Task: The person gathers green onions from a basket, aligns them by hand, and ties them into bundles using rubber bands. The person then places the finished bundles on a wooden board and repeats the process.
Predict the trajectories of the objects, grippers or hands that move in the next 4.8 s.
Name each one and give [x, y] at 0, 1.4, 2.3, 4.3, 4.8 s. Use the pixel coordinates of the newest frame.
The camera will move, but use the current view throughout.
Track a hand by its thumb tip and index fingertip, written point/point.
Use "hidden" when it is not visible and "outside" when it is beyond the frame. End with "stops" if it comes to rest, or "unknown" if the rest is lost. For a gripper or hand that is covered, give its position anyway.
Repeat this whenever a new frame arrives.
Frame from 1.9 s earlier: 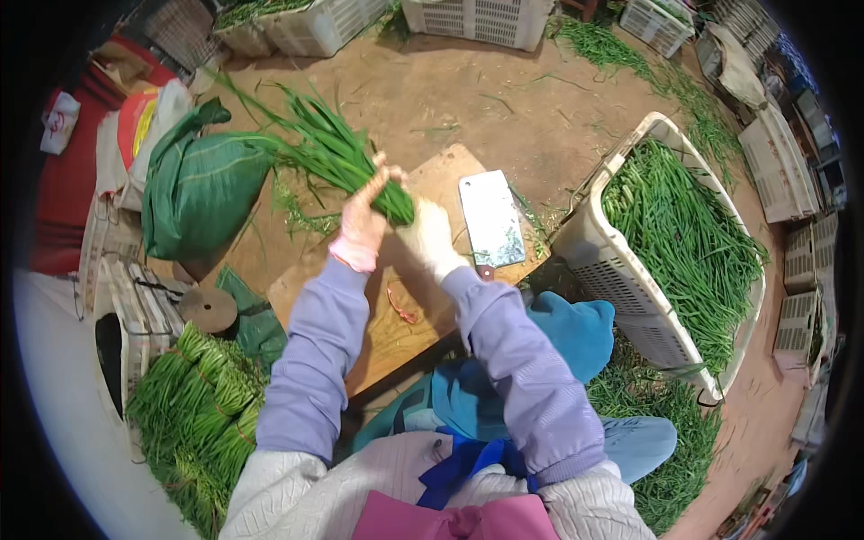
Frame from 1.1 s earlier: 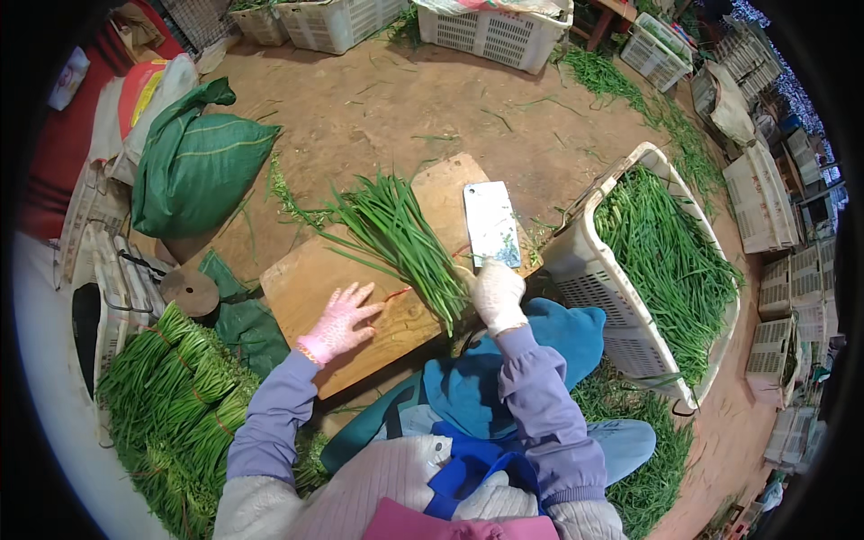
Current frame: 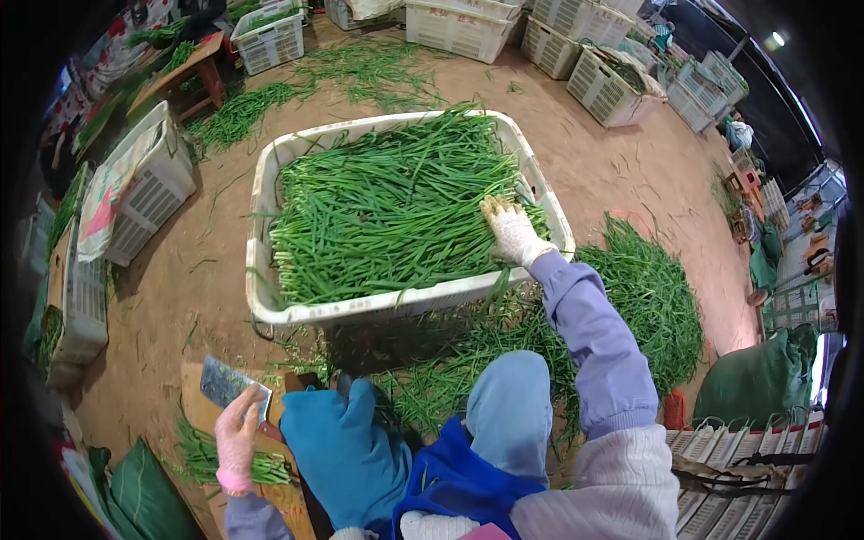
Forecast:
bunch of green onions: hidden [432, 312] [378, 427] [282, 360] [304, 411]
left hand: [256, 408]/[257, 390] [420, 312]/[445, 310] [410, 473]/[392, 413] [208, 352]/[213, 335] [230, 361]/[242, 342]
right hand: [494, 247]/[482, 203] [501, 249]/[521, 239] [371, 409]/[351, 379] [416, 453]/[412, 457] [407, 392]/[391, 386]

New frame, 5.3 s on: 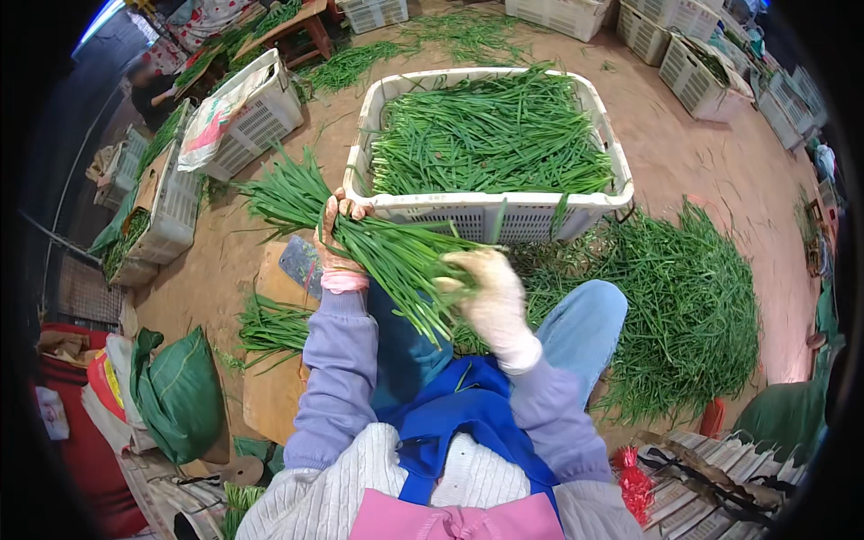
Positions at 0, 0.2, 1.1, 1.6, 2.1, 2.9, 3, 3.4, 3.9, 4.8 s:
bunch of green onions: [367, 246] [348, 252] [350, 257] [353, 241] [336, 236] [367, 249] [362, 248] [356, 266] [338, 273] [319, 243]
left hand: [329, 201]/[342, 192] [302, 208]/[312, 196] [298, 202]/[313, 191] [308, 201]/[318, 194] [301, 207]/[313, 212] [320, 213]/[333, 207] [313, 211]/[326, 201] [299, 217]/[310, 200] [283, 234]/[292, 219] [301, 212]/[308, 197]
right hand: [446, 280]/[455, 262] [465, 300]/[466, 291] [445, 275]/[420, 262] [429, 290]/[415, 286] [478, 305]/[467, 307] [411, 306]/[408, 304] [437, 336]/[431, 344] [472, 287]/[459, 270] [500, 258]/[491, 252] [455, 336]/[500, 246]

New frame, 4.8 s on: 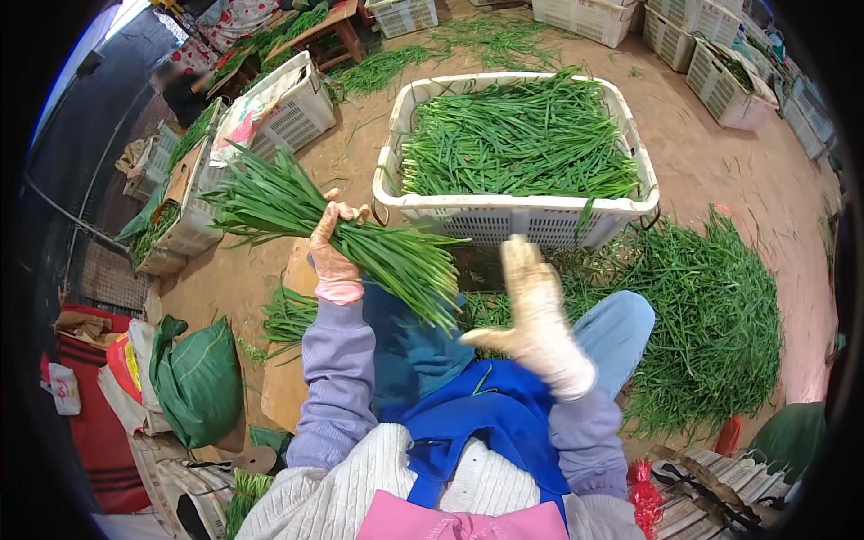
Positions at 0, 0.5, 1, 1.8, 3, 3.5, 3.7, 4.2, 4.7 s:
bunch of green onions: [344, 239] [376, 202] [497, 167] [271, 163] [319, 185] stops
left hand: [327, 208]/[334, 194] [397, 193]/[410, 180] [442, 181]/[453, 175] [359, 332]/[353, 316] [327, 308]/[328, 298] [431, 193]/[427, 171] [437, 195]/[429, 173] [397, 141]/[393, 129] [450, 128]/[447, 90]
right hand: [472, 333]/[519, 245] [434, 337]/[417, 284] [545, 260]/[551, 247] [315, 234]/[321, 226] [550, 213]/[560, 200] [476, 130]/[481, 96] [485, 113]/[486, 103] [494, 158]/[480, 144] [492, 159]/[477, 140]

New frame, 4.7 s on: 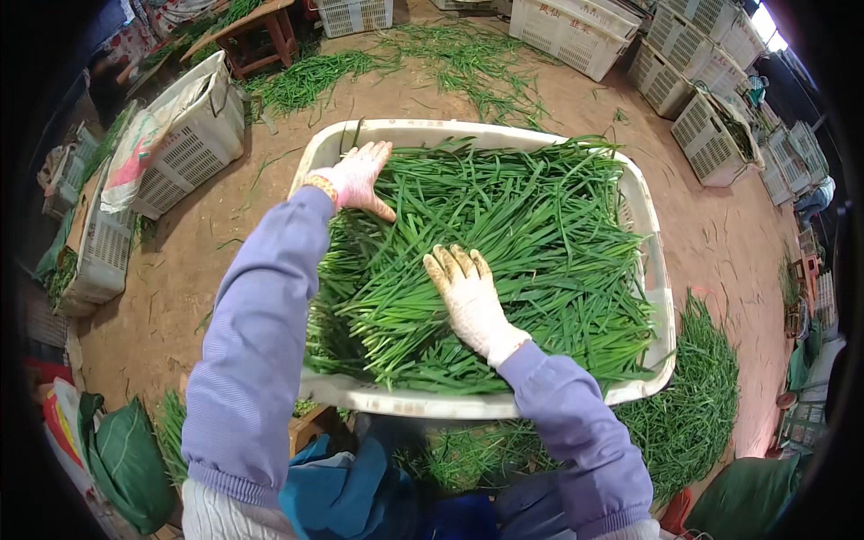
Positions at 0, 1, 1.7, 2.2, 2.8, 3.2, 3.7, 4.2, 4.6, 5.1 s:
large bunch of green onions: [452, 281] [450, 289] [517, 314] [536, 317] [583, 478] [535, 494] [446, 525] outside [457, 467] [462, 451]
left hand: [388, 217]/[388, 145] [424, 290]/[390, 257] [480, 213]/[454, 158] [532, 340]/[485, 293] [540, 504]/[526, 462] [476, 499]/[475, 455] [434, 532]/[450, 514] outside [418, 467]/[422, 450] [437, 458]/[436, 445]
right hand: [452, 289]/[431, 256] [459, 307]/[428, 312] [543, 339]/[522, 328] [561, 366]/[523, 345] unknown

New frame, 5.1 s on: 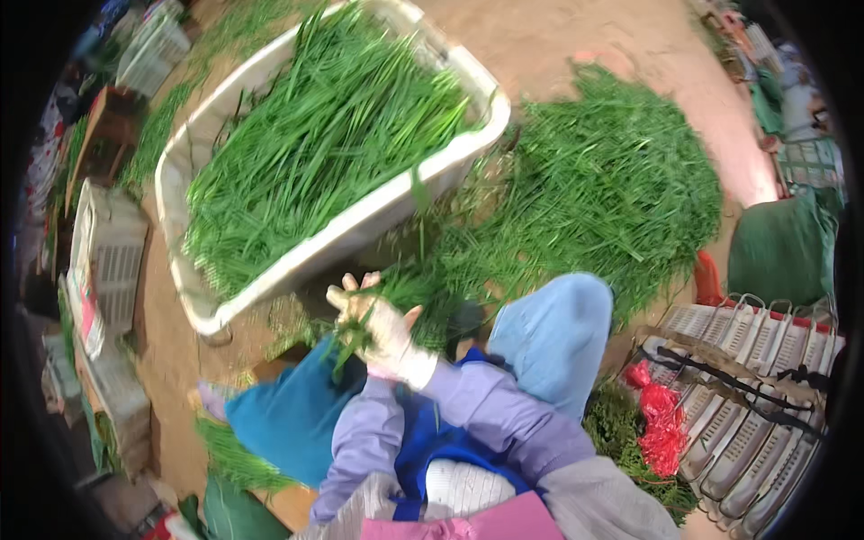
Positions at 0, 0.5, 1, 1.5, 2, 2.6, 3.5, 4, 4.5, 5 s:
large bunch of green onions: [391, 310] [371, 293] [411, 296] [392, 289] [379, 287] [255, 347] [222, 405] [268, 473] [285, 474] [273, 482]
left hand: [397, 334]/[392, 323] [390, 287]/[380, 267] [409, 301]/[404, 273] [399, 287]/[390, 265] [366, 269]/[366, 254] [268, 364]/[275, 351] [125, 418]/[135, 411] [150, 444]/[149, 441] [166, 484]/[163, 473] [184, 518]/[181, 505]
right hand: [417, 306]/[373, 279] [400, 275]/[415, 236] [433, 247]/[407, 238] [429, 252]/[400, 253] [411, 292]/[426, 251] [343, 388]/[336, 308] [480, 395]/[466, 387] [377, 507]/[354, 475] [383, 422]/[366, 398] [363, 434]/[351, 416]

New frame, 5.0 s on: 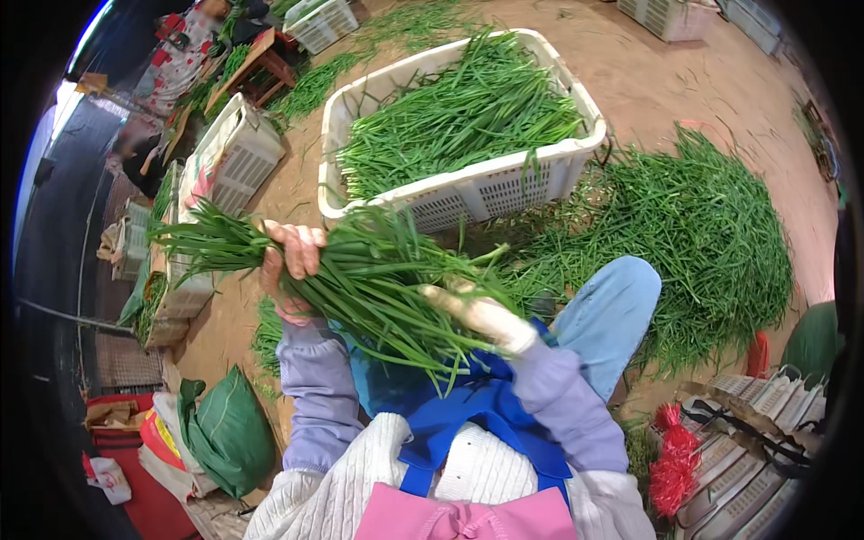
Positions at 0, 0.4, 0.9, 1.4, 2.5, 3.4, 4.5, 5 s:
large bunch of green onions: [351, 277] [336, 277] [355, 291] [323, 284] [345, 253] [316, 193] [369, 198] [348, 183]
left hand: [262, 246]/[274, 232] [225, 259]/[232, 246] [249, 270]/[255, 256] [276, 240]/[299, 228] [271, 211]/[278, 220] [260, 159]/[269, 163] [355, 148]/[357, 155] [292, 159]/[297, 161]
right hand: [437, 292]/[431, 286] [456, 275]/[446, 262] [508, 257]/[498, 251] [512, 248]/[509, 237] [436, 297]/[427, 284] [576, 285]/[560, 276] [444, 290]/[469, 236] [542, 357]/[530, 346]

